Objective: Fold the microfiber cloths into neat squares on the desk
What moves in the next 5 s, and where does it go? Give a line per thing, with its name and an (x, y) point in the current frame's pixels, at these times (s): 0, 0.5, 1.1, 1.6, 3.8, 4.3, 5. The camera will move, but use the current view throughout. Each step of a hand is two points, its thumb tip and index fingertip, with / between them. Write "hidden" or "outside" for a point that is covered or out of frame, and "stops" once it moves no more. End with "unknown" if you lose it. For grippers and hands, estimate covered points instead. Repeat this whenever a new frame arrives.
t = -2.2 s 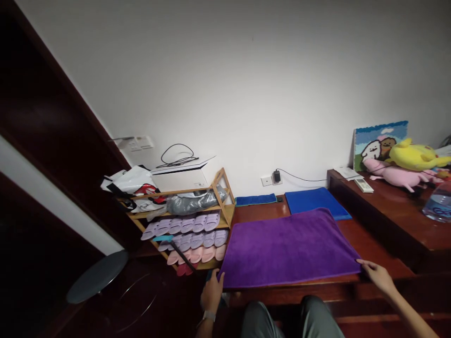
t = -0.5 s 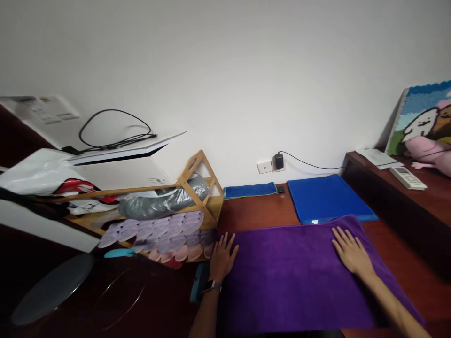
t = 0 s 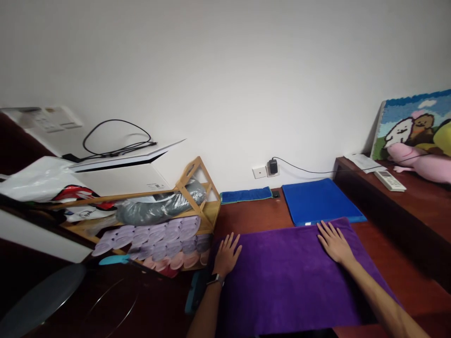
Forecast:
purple microfiber cloth: (290, 274) (290, 273) (286, 275) (291, 275) (285, 271) (289, 279) (263, 296)
left hand: (238, 247)/(238, 236) (244, 245)/(243, 233) (221, 258)/(221, 247) (275, 296)/(273, 274) unknown
right hand: (321, 236)/(319, 224) (320, 237)/(322, 224) (351, 247)/(349, 236) (290, 290)/(286, 269) (348, 221)/(349, 223) (350, 221)/(351, 224) (268, 211)/(263, 210)

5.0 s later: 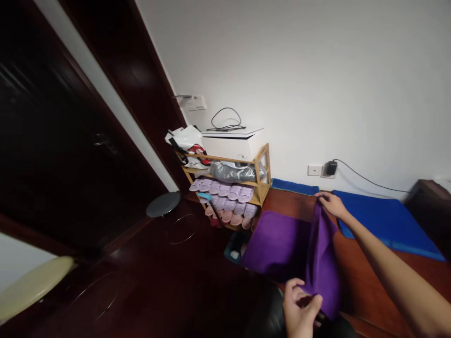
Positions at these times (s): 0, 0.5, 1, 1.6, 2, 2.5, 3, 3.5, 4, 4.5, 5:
purple microfiber cloth: (303, 252) (280, 256) (277, 252) (274, 249) (257, 245) (304, 251) (307, 253) (300, 242) (303, 243) (301, 247) (299, 246)
left hand: (317, 292)/(304, 285) (259, 275)/(261, 279) (246, 270)/(253, 273) (240, 265)/(245, 269) (223, 245)/(226, 244) (230, 211)/(231, 205) (271, 198)/(270, 197) (277, 250)/(279, 237) (294, 256)/(296, 244) (291, 249)/(292, 238) (276, 241)/(276, 229)
right hand: (319, 198)/(314, 196) (265, 213)/(266, 212) (268, 212)/(267, 211) (268, 209)/(268, 209) (285, 201)/(287, 196) (401, 219)/(393, 203) (347, 211)/(345, 208) (323, 271)/(327, 257) (316, 262)/(322, 250) (311, 250)/(315, 240) (321, 246)/(327, 237)

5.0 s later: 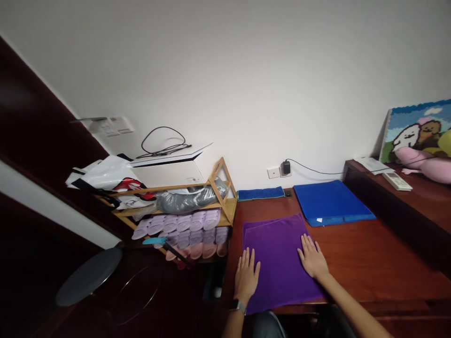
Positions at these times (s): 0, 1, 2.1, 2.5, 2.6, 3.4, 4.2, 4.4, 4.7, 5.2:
left hand: (256, 263)/(253, 249) (268, 281)/(266, 266) (269, 248)/(268, 236) (280, 231)/(278, 222) (265, 230)/(262, 222) (260, 227)/(259, 218) (252, 231)/(250, 221) (251, 230)/(249, 220) (272, 234)/(271, 224) (254, 247)/(250, 236)
right hand: (298, 248)/(301, 236) (290, 244)/(291, 231) (290, 228)/(293, 219) (293, 230)/(297, 220) (293, 230)/(297, 220) (290, 229)/(293, 219) (292, 228)/(295, 219) (294, 235)/(296, 225) (296, 239)/(297, 229) (296, 240)/(298, 229)

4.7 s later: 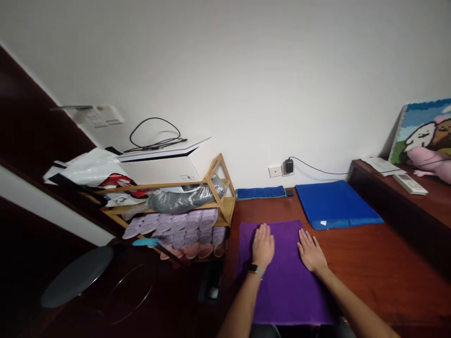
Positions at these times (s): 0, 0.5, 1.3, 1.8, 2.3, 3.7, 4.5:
purple microfiber cloth: (282, 268) (281, 268) (275, 264) (279, 267) (277, 262) (275, 260) (276, 264)
left hand: (273, 237)/(272, 225) (254, 250)/(250, 238) (302, 262)/(298, 246) (251, 264)/(247, 250) (266, 269)/(262, 252) (301, 295)/(296, 269) (243, 317)/(248, 294)
right hand: (298, 243)/(299, 231) (299, 243)/(300, 231) (306, 262)/(304, 247) (304, 261)/(305, 246) (306, 268)/(307, 252) (312, 287)/(311, 268) (317, 298)/(313, 276)

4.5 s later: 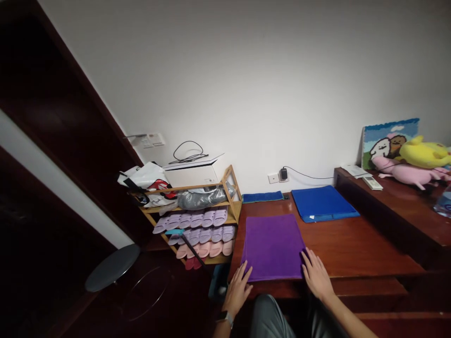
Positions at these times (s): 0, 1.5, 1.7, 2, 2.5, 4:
purple microfiber cloth: (273, 245) (350, 266) (353, 242) (332, 204) (322, 175) (322, 201)
left hand: (249, 282)/(252, 267) (282, 248)/(291, 250) (294, 215)/(297, 218) (296, 176)/(296, 177) (299, 181)/(302, 180) (250, 237)/(253, 231)

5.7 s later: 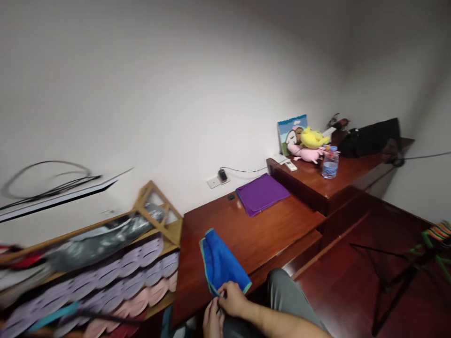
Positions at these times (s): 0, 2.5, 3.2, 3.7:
blue cloth with green trim: (223, 263) (240, 250) stops
right hand: (221, 298)/(216, 295) (296, 238)/(295, 240) (267, 240)/(264, 231) (257, 229)/(255, 221)

